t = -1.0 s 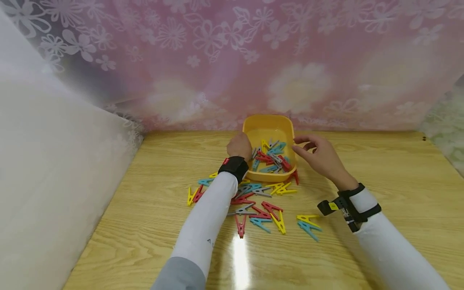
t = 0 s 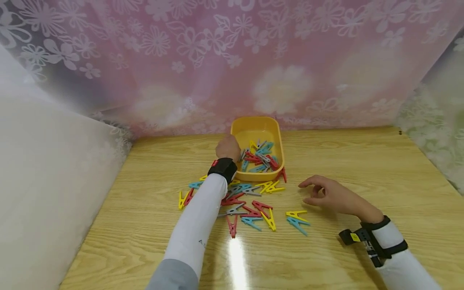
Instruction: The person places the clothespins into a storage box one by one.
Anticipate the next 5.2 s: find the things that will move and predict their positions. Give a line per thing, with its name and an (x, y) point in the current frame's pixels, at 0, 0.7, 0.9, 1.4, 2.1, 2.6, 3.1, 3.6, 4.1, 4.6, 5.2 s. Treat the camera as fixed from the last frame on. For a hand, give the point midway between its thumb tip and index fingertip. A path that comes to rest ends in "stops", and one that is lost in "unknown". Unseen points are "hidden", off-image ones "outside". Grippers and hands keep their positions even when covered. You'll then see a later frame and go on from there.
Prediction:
yellow clothespin: (296, 215) (296, 215) (296, 215) (295, 191) (247, 160) stops
blue clothespin: (297, 224) (297, 224) (297, 224) (297, 224) (297, 224) (297, 224) (297, 224) (297, 224) (296, 221) (299, 189) (280, 145)
right hand: (304, 194) (306, 215) (306, 215) (306, 194) (277, 140) (291, 158) (310, 190) (304, 219) (303, 225) (307, 194) (287, 149)

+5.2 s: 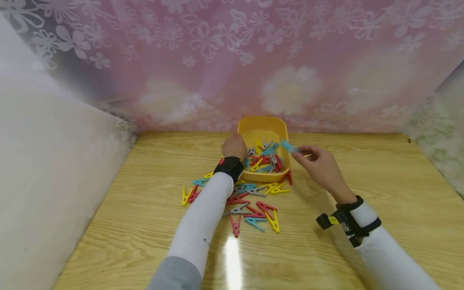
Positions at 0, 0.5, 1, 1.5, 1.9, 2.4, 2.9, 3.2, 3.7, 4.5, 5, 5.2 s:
red clothespin: (289, 176) (289, 176) (289, 176) (290, 177) (293, 176) (300, 176) (303, 145) (290, 132) hidden hidden hidden hidden
right hand: (297, 152) (283, 141) (298, 167) (290, 180) (294, 180) (304, 182) (305, 151) (294, 136) (292, 137) (294, 179) (290, 191) (293, 189)

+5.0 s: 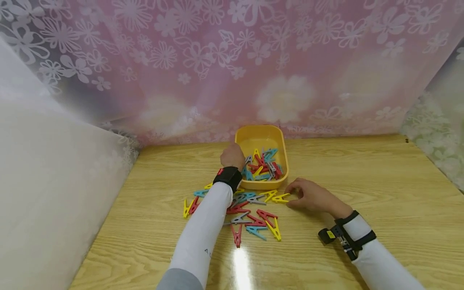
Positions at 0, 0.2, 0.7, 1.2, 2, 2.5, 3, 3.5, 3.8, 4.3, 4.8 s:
yellow clothespin: (281, 199) (284, 195) (288, 162) (280, 130) (248, 146) stops
yellow clothespin: (275, 230) (275, 230) (275, 230) (275, 230) (275, 230) (275, 230) (275, 230) (275, 229) (278, 218) (281, 219) (277, 160)
right hand: (289, 198) (292, 196) (296, 166) (285, 135) (286, 150) (289, 172) (283, 197) (278, 221) (278, 221) (277, 215) (280, 164)

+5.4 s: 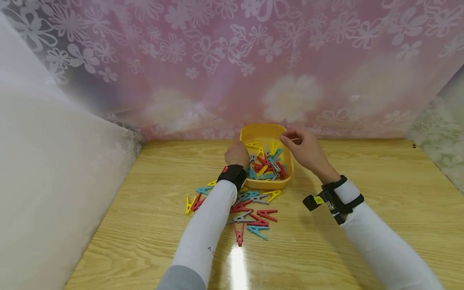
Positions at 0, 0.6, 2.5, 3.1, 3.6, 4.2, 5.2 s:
yellow clothespin: (189, 205) (189, 205) (189, 205) (189, 205) (190, 207) (192, 200) (276, 147)
left hand: (246, 148) (247, 150) (242, 141) (189, 183) (194, 199) (192, 191) (262, 131)
right hand: (285, 137) (296, 139) (289, 145) (289, 150) (291, 147) stops

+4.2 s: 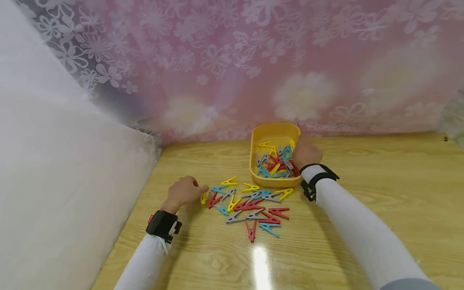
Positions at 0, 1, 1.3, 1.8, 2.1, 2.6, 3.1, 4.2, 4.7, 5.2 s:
yellow clothespin: (204, 197) (272, 147) (272, 147) (272, 147) (272, 147) (272, 147) (272, 147) hidden hidden hidden
yellow clothespin: (229, 182) (229, 182) (229, 182) (229, 182) (229, 182) (233, 179) (233, 180) (278, 153) hidden hidden
left hand: (206, 190) (269, 131) (261, 135) (230, 158) (232, 174) (241, 181) (239, 182) (267, 127) (236, 163) (228, 191)

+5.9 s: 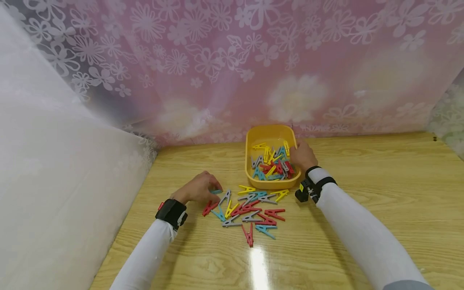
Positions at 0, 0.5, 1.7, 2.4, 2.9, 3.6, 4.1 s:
blue clothespin: (216, 192) (232, 149) hidden hidden hidden hidden hidden
red clothespin: (210, 209) (210, 209) (210, 209) (208, 209) (208, 205) (250, 146) hidden
left hand: (225, 195) (241, 152) (225, 170) (216, 203) (217, 196) (253, 142) (252, 141)

